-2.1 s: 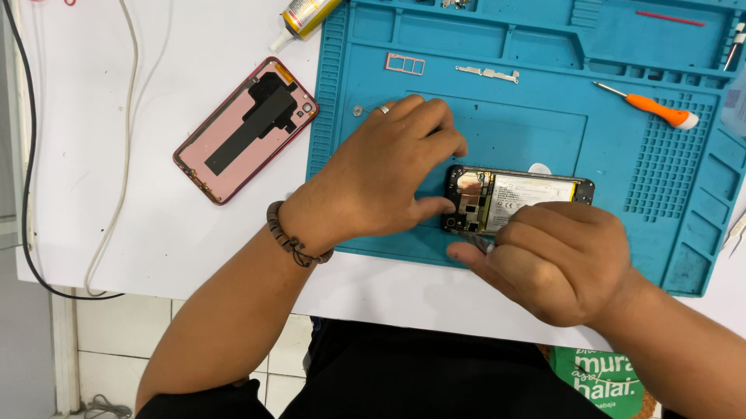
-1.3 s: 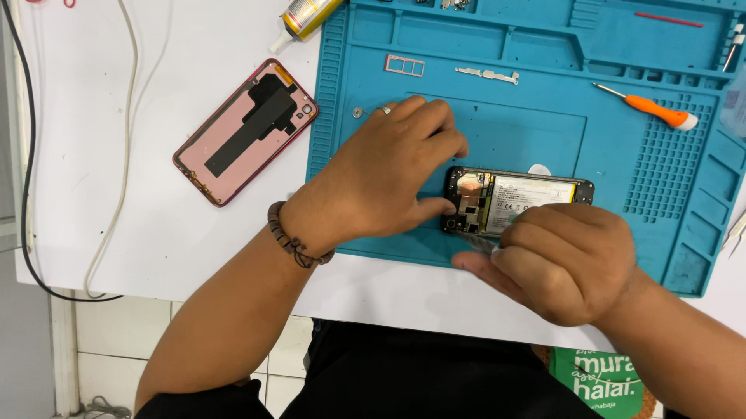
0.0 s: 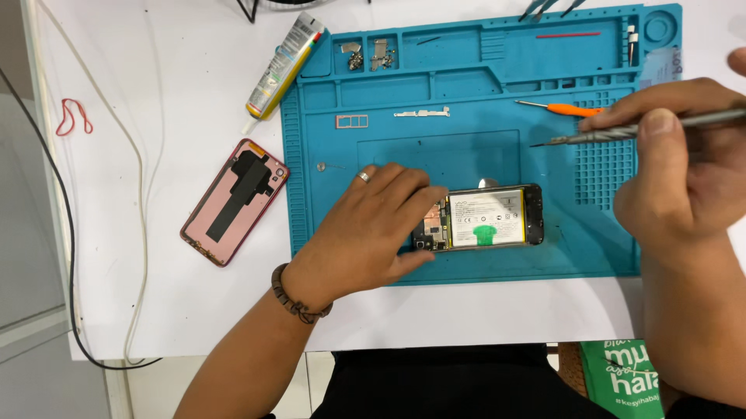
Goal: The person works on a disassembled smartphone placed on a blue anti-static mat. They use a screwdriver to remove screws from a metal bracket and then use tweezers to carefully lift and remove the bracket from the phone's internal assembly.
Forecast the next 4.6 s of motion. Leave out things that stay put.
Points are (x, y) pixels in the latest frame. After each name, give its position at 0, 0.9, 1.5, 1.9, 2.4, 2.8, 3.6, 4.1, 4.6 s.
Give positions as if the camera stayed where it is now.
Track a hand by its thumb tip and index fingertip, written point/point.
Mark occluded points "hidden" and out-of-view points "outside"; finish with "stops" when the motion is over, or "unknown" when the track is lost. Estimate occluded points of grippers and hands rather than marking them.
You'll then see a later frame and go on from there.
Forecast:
opened smartphone with exposed battery: (478, 218) (422, 185) (420, 189) (419, 188) (409, 184) (405, 186) (409, 184) stops
silver precision screwdriver with black cap: (647, 129) (511, 169) (497, 173) (496, 171) (499, 178) (491, 189) (494, 186) (499, 187) (503, 187)
left hand: (430, 256)/(442, 197) (382, 217)/(387, 146) (389, 237)/(390, 149) (390, 223)/(390, 147) (379, 225)/(377, 152) (377, 223)/(370, 152) (382, 226)/(372, 157) stops
right hand: (666, 109)/(637, 106) (496, 227)/(488, 144) (492, 220)/(478, 142) (492, 211)/(477, 142) (494, 212)/(479, 144) (492, 208)/(475, 154) (492, 214)/(485, 182) (492, 213)/(486, 179) (494, 210)/(493, 183)

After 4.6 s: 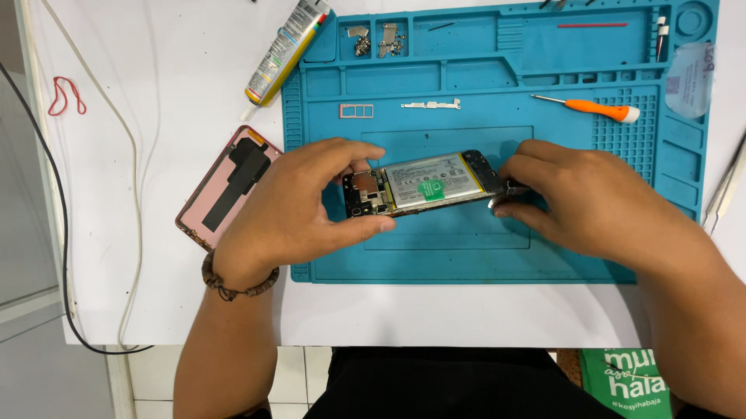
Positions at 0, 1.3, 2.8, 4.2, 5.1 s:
opened smartphone with exposed battery: (420, 184) (449, 201) (449, 202) (449, 200) (449, 209)
silver precision screwdriver with black cap: (515, 189) (505, 246) (500, 264) (496, 264) (525, 201)
left hand: (388, 225)/(384, 155) (420, 231)/(414, 185) (401, 218)/(415, 180) (410, 222)/(416, 166) (411, 237)/(429, 167)
right hand: (504, 212)/(505, 183) (464, 226)/(463, 218) (477, 213)/(451, 211) (470, 221)/(456, 212) (488, 202)/(494, 162)

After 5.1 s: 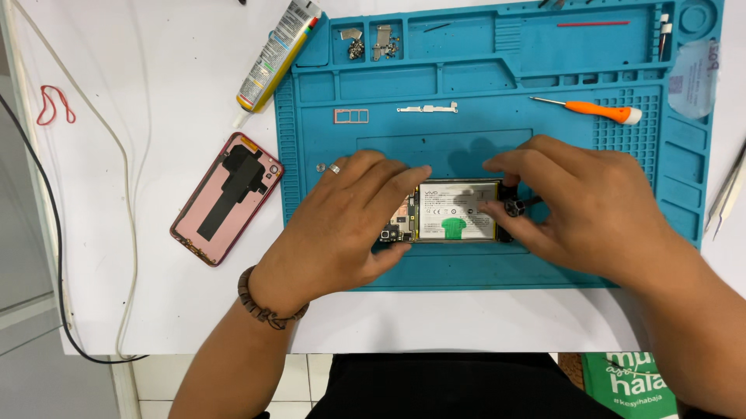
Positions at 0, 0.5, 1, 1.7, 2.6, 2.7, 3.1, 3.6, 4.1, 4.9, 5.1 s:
silver precision screwdriver with black cap: (525, 204) (545, 164) (516, 155) (540, 184) (499, 178) stops
long thin silver metal bracket: (428, 108) (428, 108) (430, 111) (424, 163) (396, 205) (409, 215) (417, 215) (407, 237) (412, 232) (408, 217) (408, 212)
left hand: (409, 243)/(425, 173) (392, 158)/(393, 130) (404, 102)/(397, 119) (390, 178)/(392, 186) (370, 218)/(372, 204) (370, 234)/(373, 227) (396, 246)/(390, 230) (393, 233)/(396, 227) (414, 250)/(408, 260) (391, 240)/(386, 238) (392, 242)/(400, 236)
right hand: (487, 207)/(493, 166) (535, 159)/(517, 141) (519, 157)/(503, 132) (507, 165)/(501, 136) (417, 228)/(413, 207) (418, 222)/(419, 200) (426, 206)/(430, 195) (412, 248)/(417, 243) (420, 234)/(410, 224) (420, 199)/(413, 189) (419, 196)/(414, 189)

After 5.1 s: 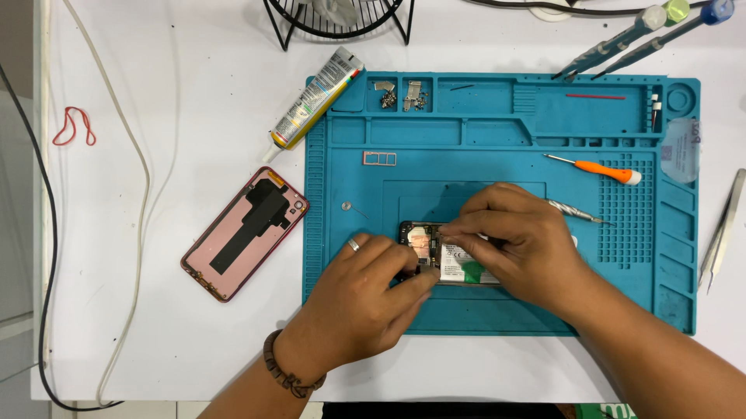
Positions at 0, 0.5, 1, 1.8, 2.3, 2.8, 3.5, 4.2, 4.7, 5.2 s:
silver precision screwdriver with black cap: (562, 207) (562, 207) (562, 207) (562, 207) (562, 207) (562, 207) (562, 207) (564, 225) (666, 197) (663, 193)
left hand: (423, 282)/(432, 276) (425, 281)/(429, 276) (426, 286)/(430, 273) (424, 292)/(428, 274) (425, 287)/(422, 281) (424, 279)/(421, 278) (430, 297)/(430, 282) (424, 291)/(438, 223) (428, 291)/(444, 230) (440, 206)/(435, 216)
right hand: (447, 238)/(443, 231) (442, 231)/(439, 227) (438, 228)/(435, 224) (437, 225)/(434, 223) (440, 234)/(429, 232) (439, 239)/(432, 233) (460, 246)/(449, 239) (565, 240)/(561, 226) (604, 214)/(609, 197) (601, 197)/(634, 176)

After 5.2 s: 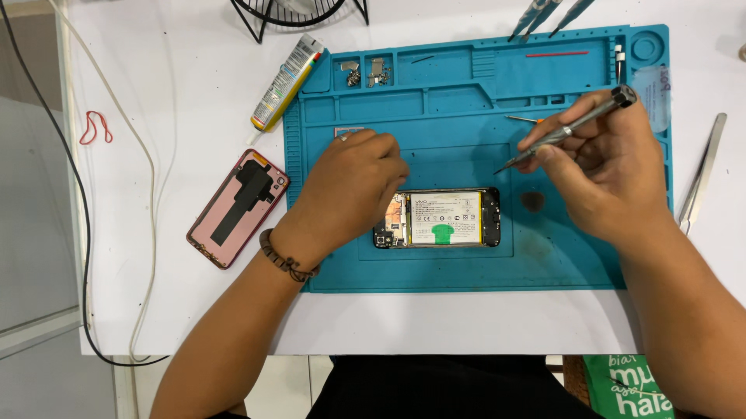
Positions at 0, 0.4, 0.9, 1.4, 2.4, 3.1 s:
silver precision screwdriver with black cap: (564, 132) (552, 132) (485, 197) (468, 221) (428, 175) (418, 185)
left hand: (404, 172)/(401, 182) (401, 180)/(398, 185) (388, 218)/(374, 175) (386, 208)/(367, 181) (387, 224)/(386, 220) (380, 223)/(383, 226)
right hand: (543, 149)/(567, 124) (532, 142)/(580, 106) (476, 213)/(553, 158) (448, 242)/(510, 220) (428, 191)/(441, 147) (421, 199)/(419, 168)

